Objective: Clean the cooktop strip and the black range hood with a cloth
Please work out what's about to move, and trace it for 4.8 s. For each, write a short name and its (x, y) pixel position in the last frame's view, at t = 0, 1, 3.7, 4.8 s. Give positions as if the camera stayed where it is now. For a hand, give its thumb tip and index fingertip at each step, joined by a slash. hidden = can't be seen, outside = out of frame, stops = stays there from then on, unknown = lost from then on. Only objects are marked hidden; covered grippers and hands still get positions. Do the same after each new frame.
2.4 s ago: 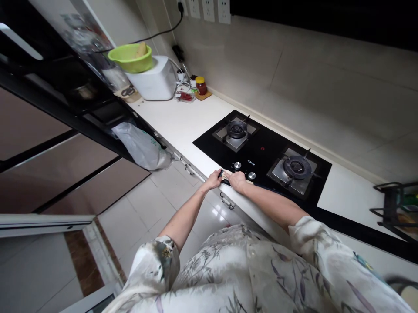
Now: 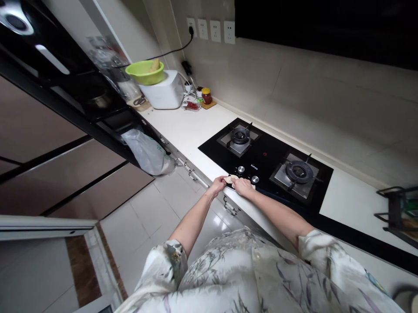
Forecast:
beige cleaning cloth: hidden (234, 184) (249, 189) (255, 190)

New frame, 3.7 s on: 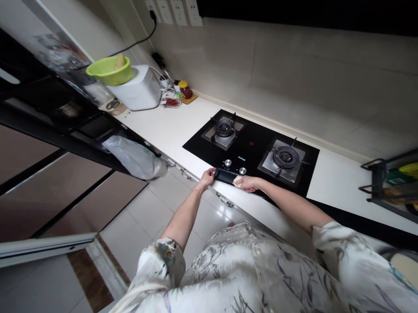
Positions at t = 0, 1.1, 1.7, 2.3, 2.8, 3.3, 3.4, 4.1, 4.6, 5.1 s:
beige cleaning cloth: (238, 181) (244, 182) (304, 199) (273, 192) (281, 195) (269, 192) (287, 199) (306, 205) (321, 209) (256, 174)
long black strip: (307, 209) (304, 205) (302, 204) (299, 204) (298, 203) stops
left hand: (216, 176)/(217, 170) (218, 173)/(217, 170) (218, 172)/(216, 170) (242, 188)/(236, 172) (241, 186)/(237, 172) (242, 186)/(236, 172) (241, 186)/(235, 172) (243, 185)/(236, 172) (242, 187)/(236, 173) (239, 194)/(233, 179)
right hand: (242, 190)/(235, 186) (238, 188)/(234, 185) (295, 198)/(300, 197) (279, 197)/(272, 193) (288, 202)/(281, 196) (274, 196)/(273, 196) (290, 203)/(291, 204) unknown

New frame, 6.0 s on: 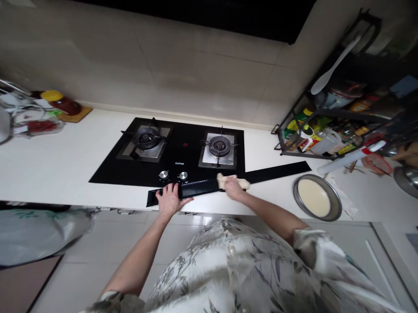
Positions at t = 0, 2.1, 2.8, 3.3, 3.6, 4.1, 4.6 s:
beige cleaning cloth: (230, 181) (261, 171) (241, 174) (257, 173) (266, 171) (242, 173) (250, 171)
right hand: (228, 187)/(225, 188) (255, 176)/(260, 171) (242, 181)/(242, 179) unknown

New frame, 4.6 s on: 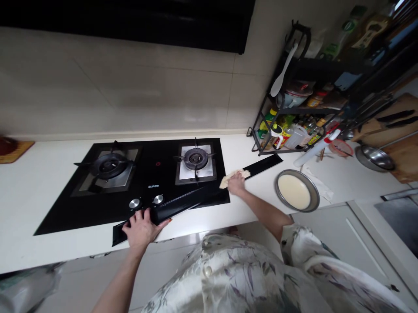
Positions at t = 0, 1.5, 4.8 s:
beige cleaning cloth: (233, 177) (303, 183) (290, 183)
left hand: (167, 218)/(149, 210) (304, 190)/(296, 184) (296, 184)/(293, 179)
right hand: (231, 184)/(233, 176) (306, 184)/(300, 173) (292, 178)/(288, 181)

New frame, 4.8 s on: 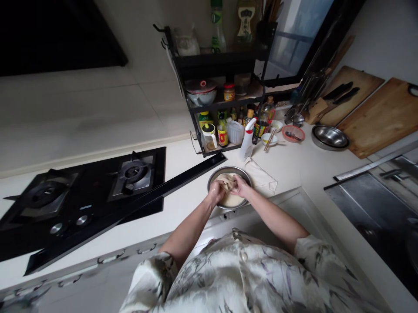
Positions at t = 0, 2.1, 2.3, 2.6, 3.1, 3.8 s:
left hand: (227, 182)/(226, 178) (228, 191)/(227, 182) (228, 192)/(227, 183) (228, 193)/(228, 185) stops

